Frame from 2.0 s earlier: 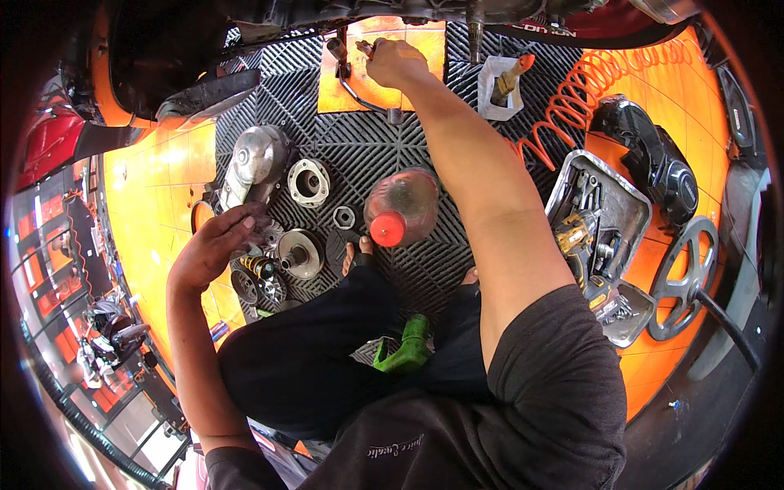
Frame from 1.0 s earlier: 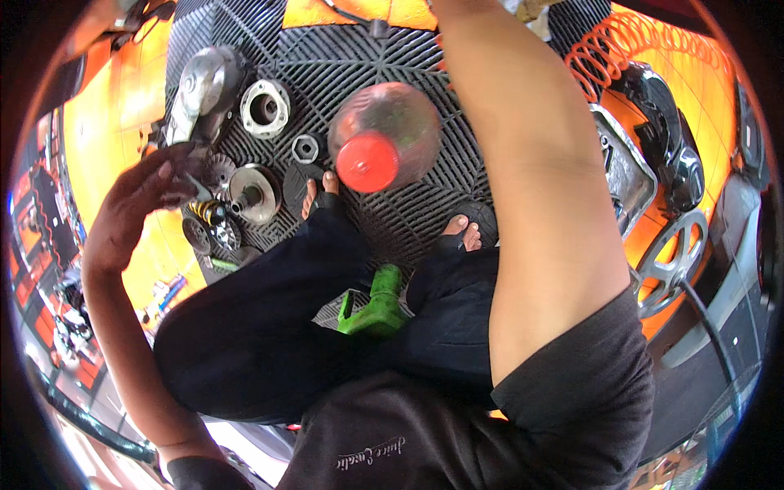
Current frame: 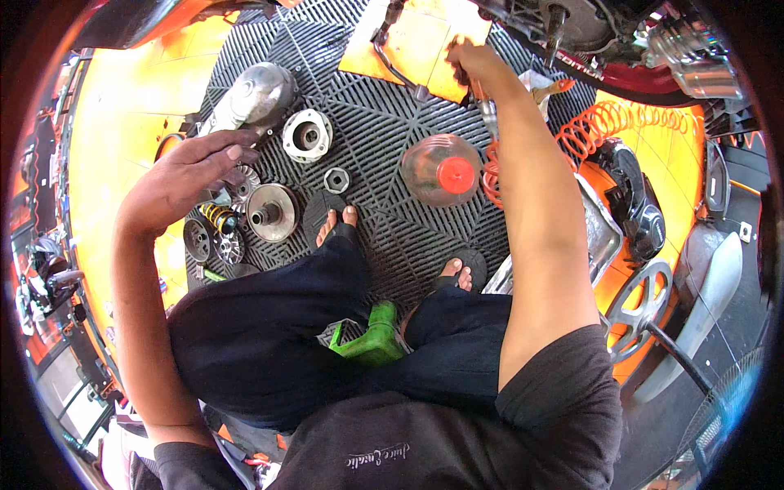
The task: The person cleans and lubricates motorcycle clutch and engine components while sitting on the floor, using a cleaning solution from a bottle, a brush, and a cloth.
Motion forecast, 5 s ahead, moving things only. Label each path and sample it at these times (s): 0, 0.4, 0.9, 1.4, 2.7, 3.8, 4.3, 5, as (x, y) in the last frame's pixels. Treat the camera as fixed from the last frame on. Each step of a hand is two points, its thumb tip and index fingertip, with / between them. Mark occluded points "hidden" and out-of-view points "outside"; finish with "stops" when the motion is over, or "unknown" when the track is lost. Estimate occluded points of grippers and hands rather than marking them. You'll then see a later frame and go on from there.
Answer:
orange air blow gun on coiled hose: (468, 71) (485, 86) (480, 42) (437, 28) (378, 26) (386, 15) (388, 17) (375, 26)
left hand: (236, 153)/(253, 142) (225, 162)/(243, 147) (216, 166)/(233, 152) (222, 166)/(236, 156) (238, 156)/(250, 143) (233, 160)/(244, 161) (231, 160)/(240, 169) (235, 167)/(246, 166)
right hand: (448, 51)/(449, 56) (465, 71)/(473, 78) (465, 42)/(473, 49) (421, 23)/(428, 31) (366, 39)/(385, 33) (375, 27)/(394, 19) (385, 24)/(399, 23) (376, 29)/(386, 23)

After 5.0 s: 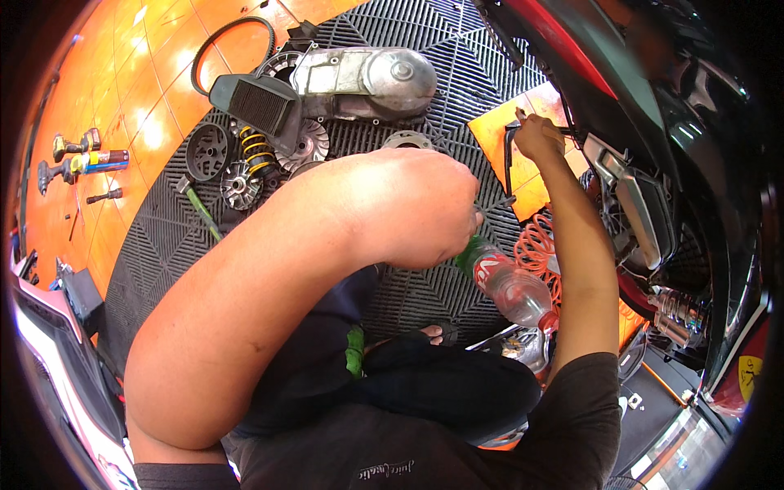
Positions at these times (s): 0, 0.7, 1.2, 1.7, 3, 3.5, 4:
orange air blow gun on coiled hose: (524, 122) (528, 120) (601, 221) (637, 298) (631, 265) (634, 243) (627, 290)
left hand: (468, 224)/(445, 209) (463, 223)/(436, 207) (484, 234)/(471, 201) (488, 219)/(480, 188) (426, 157)/(419, 139) (422, 147)/(408, 144) (428, 150)/(418, 130)
right hand: (525, 128)/(531, 127) (529, 126)/(537, 124) (591, 215)/(609, 212) (626, 297)/(628, 305) (631, 270)/(621, 267) (638, 244)/(627, 243) (627, 292)/(624, 290)

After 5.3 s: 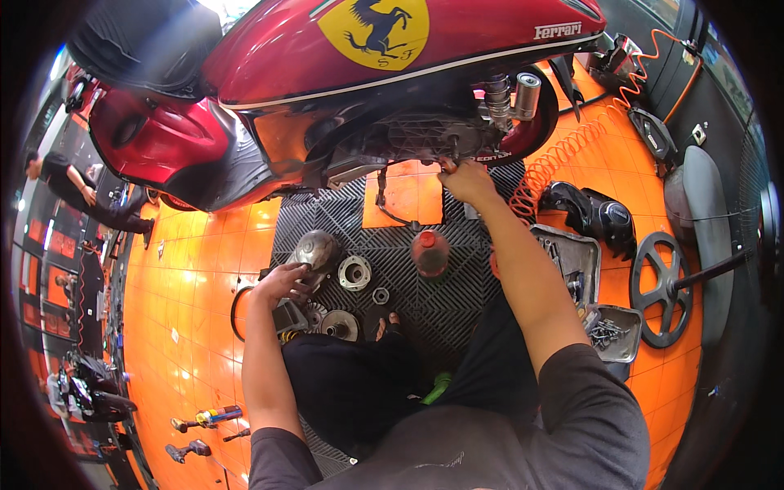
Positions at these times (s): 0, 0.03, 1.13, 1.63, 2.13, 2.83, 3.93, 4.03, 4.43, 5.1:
orange air blow gun on coiled hose: (448, 168) (444, 168) (469, 156) (500, 147) (567, 163) (533, 222) (314, 291) (316, 294) (319, 291) (332, 273)
round silver variator pulley: hidden hidden hidden (284, 376) (284, 376) (293, 364) (273, 272) (274, 270) (278, 272) (290, 277)
left hand: (305, 268)/(308, 269) (304, 269)/(307, 270) (306, 264)/(308, 263) (289, 254)/(288, 247) (371, 365)/(375, 364) (309, 354)/(317, 361) (266, 243)/(276, 251) (260, 245)/(274, 252) (260, 250)/(276, 255) (277, 252)/(289, 260)
right hand: (443, 173)/(457, 170) (437, 176)/(451, 171) (459, 163)/(478, 158) (500, 155)/(503, 143) (553, 152)/(566, 133) (521, 229)/(529, 201) (304, 308)/(313, 290) (309, 306)/(316, 291) (311, 301)/(317, 288) (320, 288)/(326, 281)

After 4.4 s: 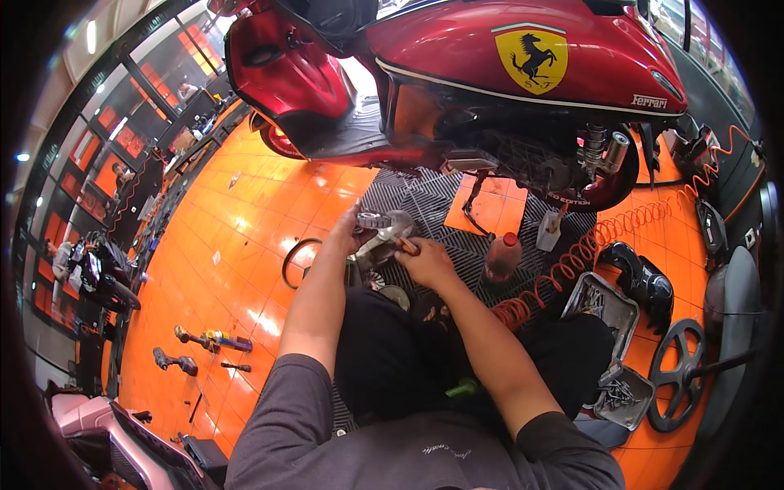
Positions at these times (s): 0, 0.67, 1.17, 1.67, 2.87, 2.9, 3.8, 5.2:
round silver variator pulley: (374, 220) (384, 228) (389, 232) (388, 230) (362, 218) (362, 218) (367, 213) (382, 219)
left hand: (358, 200)/(370, 211) (374, 207)/(380, 219) (373, 208)/(380, 224) (371, 204)/(381, 226) (347, 212)/(365, 210) (348, 212)/(366, 210) (367, 215)/(367, 209) (378, 238)/(374, 208)

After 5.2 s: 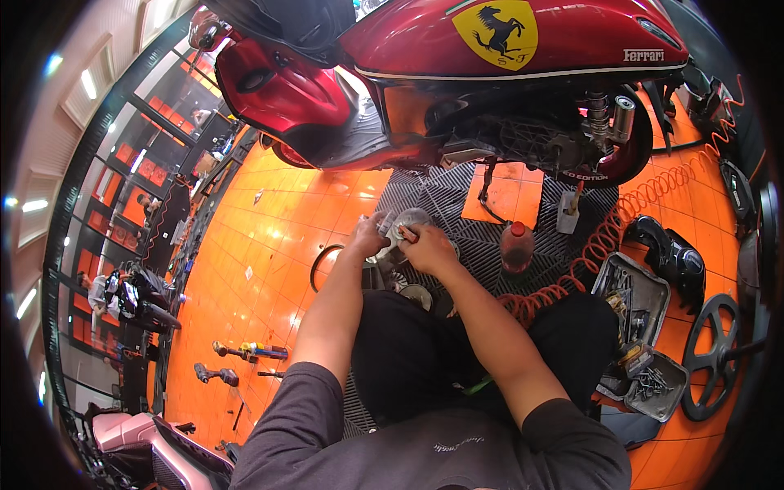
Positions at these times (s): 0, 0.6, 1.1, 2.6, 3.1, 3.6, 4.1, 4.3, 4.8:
orange air blow gun on coiled hose: (408, 234) (399, 248) (402, 250) (485, 158) (520, 189) (439, 238) (405, 244) (398, 242) (410, 245)
round silver variator pulley: (383, 225) (364, 231) (369, 224) (344, 217) (388, 228) (409, 244) (386, 238) (382, 241) (380, 239)
left hand: (387, 243)/(380, 214) (349, 219)/(370, 218) (369, 220)/(373, 218) (330, 208)/(344, 203) (376, 220)/(379, 208) (399, 240)/(400, 236) (390, 242)/(382, 238) (390, 242)/(381, 237) (380, 235)/(378, 236)
right hand: (400, 243)/(406, 234) (390, 254)/(394, 248) (392, 256)/(398, 247) (482, 155)/(524, 130) (489, 198)/(486, 187) (433, 254)/(433, 249) (398, 255)/(408, 247) (397, 253)/(404, 240) (409, 253)/(416, 247)

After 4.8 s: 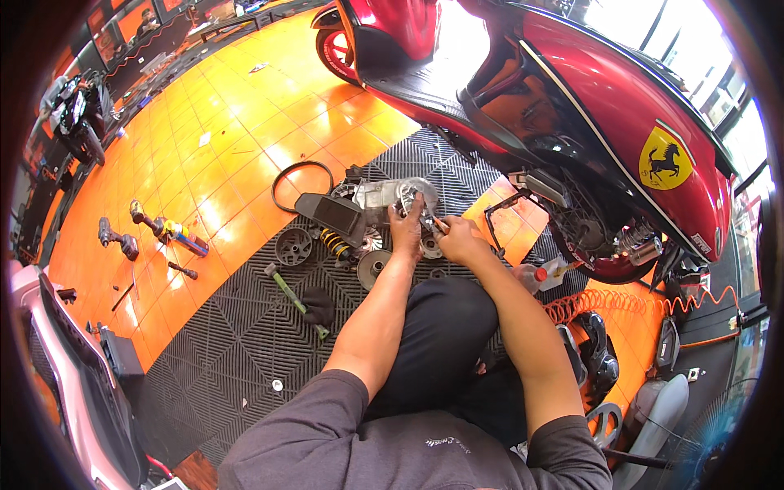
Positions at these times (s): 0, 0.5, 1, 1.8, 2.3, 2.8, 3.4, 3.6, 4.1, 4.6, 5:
orange air blow gun on coiled hose: (441, 225) (441, 226) (440, 235) (440, 238) (447, 231) (440, 228) (450, 252) (439, 293) (470, 341) (473, 356) (473, 356)
round silver variator pulley: (410, 198) (412, 204) (403, 216) (401, 217) (416, 220) (409, 223) (384, 225) (378, 249) (402, 276) (379, 242) (388, 256)
white plastic container with brush: (552, 272) (552, 272) (552, 272) (552, 272) (552, 272) (552, 272) (552, 272) (552, 272) (552, 272) (551, 274) (505, 337)
left hand: (419, 196)/(405, 193) (410, 195)/(407, 195) (396, 200)/(396, 201) (386, 202)/(397, 199) (405, 201)/(410, 202) (395, 202)/(413, 205) (365, 215)/(380, 212) (373, 250)/(382, 251) (399, 268)/(405, 272) (376, 237)/(380, 234) (383, 244)/(392, 247)
right hand: (439, 233)/(444, 230) (436, 234)/(442, 225) (431, 249)/(436, 243) (433, 248)/(437, 240) (435, 237)/(441, 228) (428, 233)/(433, 225) (425, 263)/(423, 253) (424, 302)/(425, 299) (456, 344)/(469, 338) (550, 283)/(546, 288) (512, 347)/(512, 351)

